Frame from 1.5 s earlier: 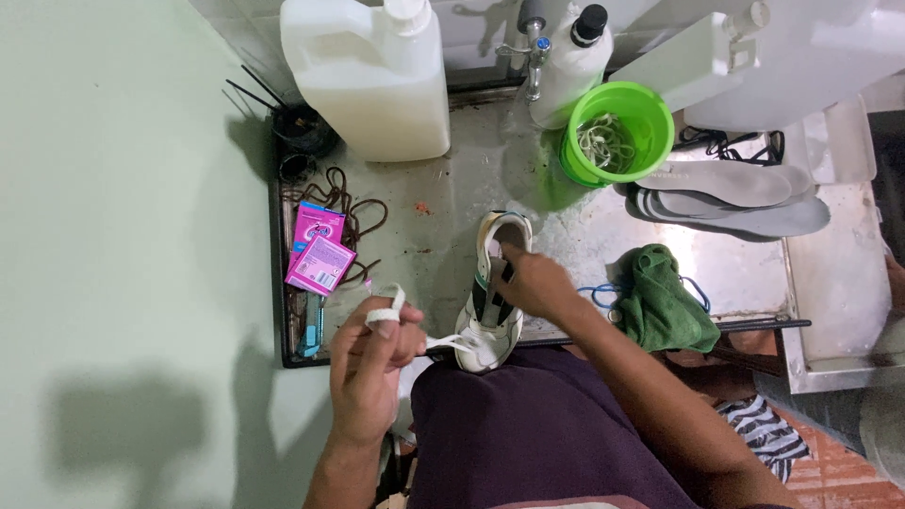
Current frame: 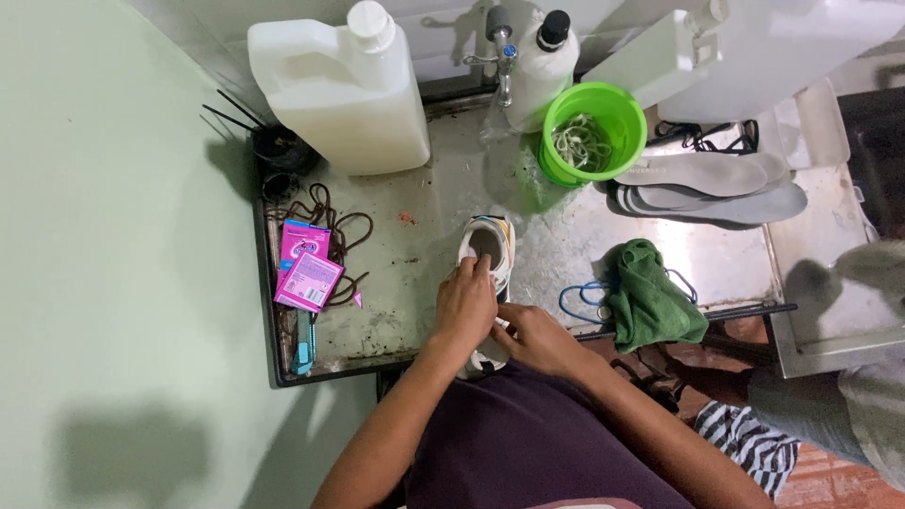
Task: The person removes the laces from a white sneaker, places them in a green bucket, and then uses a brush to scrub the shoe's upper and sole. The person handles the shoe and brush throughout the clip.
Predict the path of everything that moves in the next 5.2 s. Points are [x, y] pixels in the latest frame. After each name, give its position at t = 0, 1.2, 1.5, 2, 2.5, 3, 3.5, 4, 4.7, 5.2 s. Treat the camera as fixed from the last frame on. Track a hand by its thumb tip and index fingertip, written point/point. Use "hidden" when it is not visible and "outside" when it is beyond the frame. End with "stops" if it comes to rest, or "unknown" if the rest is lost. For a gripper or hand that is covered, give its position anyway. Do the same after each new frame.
white sneaker with teal and orange trim: [486, 294] [486, 293] [486, 298] [486, 295] [484, 297] [498, 300] [429, 313] [330, 319] [324, 317] [469, 298]
white shoelace: hidden [471, 273] [471, 258] [475, 260] [475, 274] [501, 285] [445, 304] [340, 336] [322, 338] hidden
left hand: [489, 278]/[489, 258] [476, 315]/[470, 302] [479, 310]/[479, 300] [478, 271]/[474, 258] [466, 284]/[444, 270] [501, 304]/[497, 300] [437, 332]/[450, 325] [317, 335]/[321, 334] [374, 367]/[348, 353] [447, 382]/[438, 368]
right hand: [495, 325]/[485, 318] [511, 273]/[506, 260] [483, 257]/[481, 254] [484, 314]/[485, 307] [514, 285]/[496, 275] [513, 317]/[512, 317] [476, 352]/[471, 339] [473, 366]/[466, 351] [456, 364]/[453, 353] [510, 327]/[500, 289]

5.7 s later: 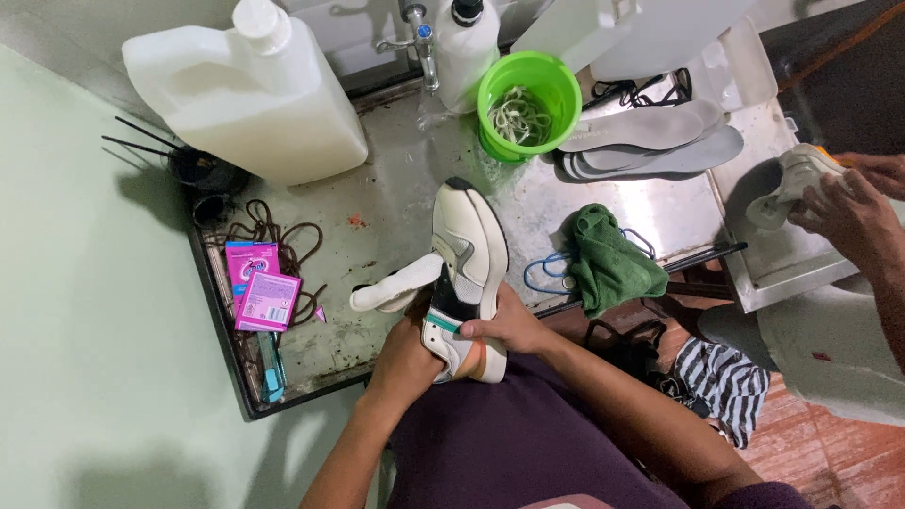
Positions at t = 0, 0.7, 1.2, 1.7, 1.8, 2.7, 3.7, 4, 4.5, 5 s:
white sneaker with teal and orange trim: [465, 280] [478, 253] [428, 281] [420, 324] [422, 326] [398, 309] [372, 304] [400, 324] [406, 298] [401, 310]
left hand: [440, 346]/[440, 318] [316, 348]/[288, 331] [382, 304]/[393, 314] [381, 357]/[389, 336] [389, 362]/[393, 342] [355, 359]/[376, 344] [303, 317]/[334, 322] [332, 333]/[368, 352] [362, 295]/[339, 319] [366, 288]/[370, 302]
right hand: [463, 328]/[455, 277] [485, 273]/[502, 240] [550, 210]/[547, 217] [578, 95]/[586, 101] [585, 92]/[605, 99] [575, 189]/[570, 183] [448, 261]/[442, 273] [445, 258]/[436, 263] [443, 263]/[435, 258] [442, 276]/[431, 262]

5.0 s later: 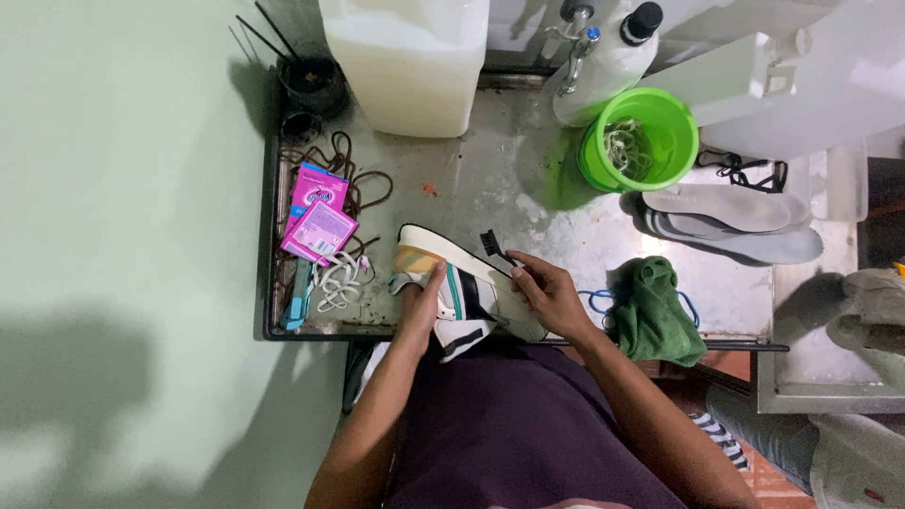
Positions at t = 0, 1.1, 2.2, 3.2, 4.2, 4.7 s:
small black brush: [501, 254] [449, 250] [473, 237] [674, 154] [466, 238] [487, 251]
left hand: [448, 252]/[433, 268] [458, 273]/[449, 291] [461, 257]/[451, 278] [449, 269]/[445, 291] [460, 259]/[451, 284] [462, 259]/[454, 286]
right hand: [520, 269]/[511, 251] [468, 260]/[459, 255] [482, 237]/[473, 232] [668, 197]/[665, 181] [498, 252]/[485, 238] [517, 273]/[502, 253]

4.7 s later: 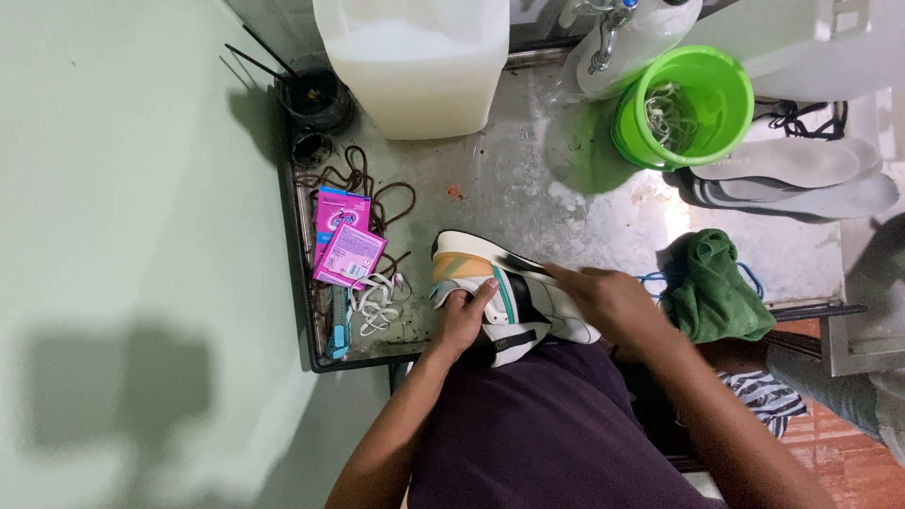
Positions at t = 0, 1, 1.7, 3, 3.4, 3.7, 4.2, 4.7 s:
white sneaker with teal and orange trim: [509, 294] [515, 294] [508, 285] [511, 294] [514, 297] [516, 295] [515, 296] [479, 298]
small black brush: [532, 266] [545, 266] [475, 230] [504, 251] [555, 282] [563, 278] [602, 306] [575, 300]
left hand: [504, 274]/[497, 299] [503, 274]/[500, 297] [501, 264]/[492, 292] [503, 274]/[496, 294] [511, 272]/[499, 293] [519, 281]/[498, 281] [518, 285]/[507, 292] [479, 285]/[471, 298]
right hand: [569, 287]/[549, 265] [577, 283]/[560, 265] [502, 239]/[491, 224] [527, 263]/[516, 249] [576, 293]/[562, 274] [586, 295]/[572, 278] [627, 325]/[614, 301] [601, 315]/[591, 296]

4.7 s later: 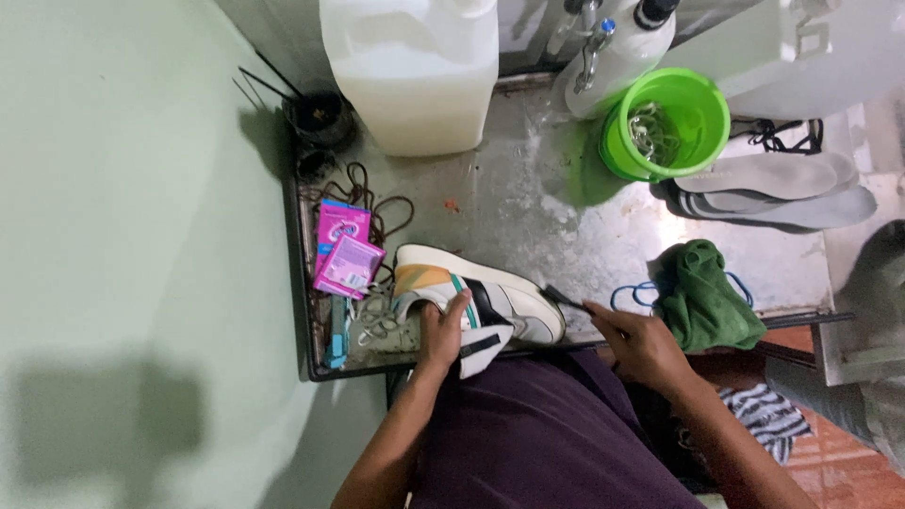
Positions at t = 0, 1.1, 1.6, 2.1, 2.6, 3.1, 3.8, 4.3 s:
small black brush: [568, 301] [538, 274] [577, 308] [588, 336] [572, 308] [536, 272] [565, 295] [558, 285]
right hand: [593, 315]/[583, 298] [568, 296]/[557, 276] [597, 332]/[588, 309] [605, 357]/[601, 333] [594, 318]/[582, 303] [567, 289]/[555, 273] [593, 306]/[580, 291] [582, 297]/[571, 284]

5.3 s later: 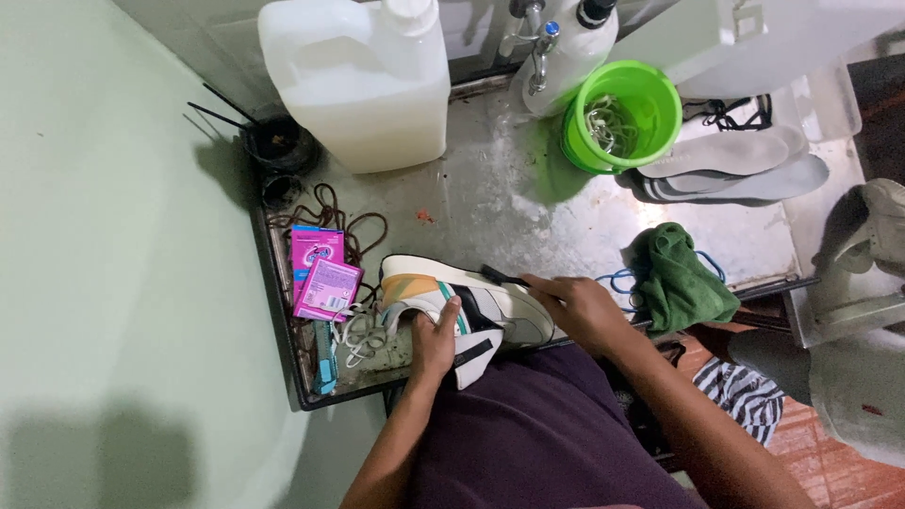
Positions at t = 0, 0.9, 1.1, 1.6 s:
small black brush: [506, 279] [517, 283] [541, 295] [551, 304]
right hand: [539, 292]/[526, 277] [544, 301]/[535, 289] [566, 309]/[557, 293] [579, 319]/[563, 297]

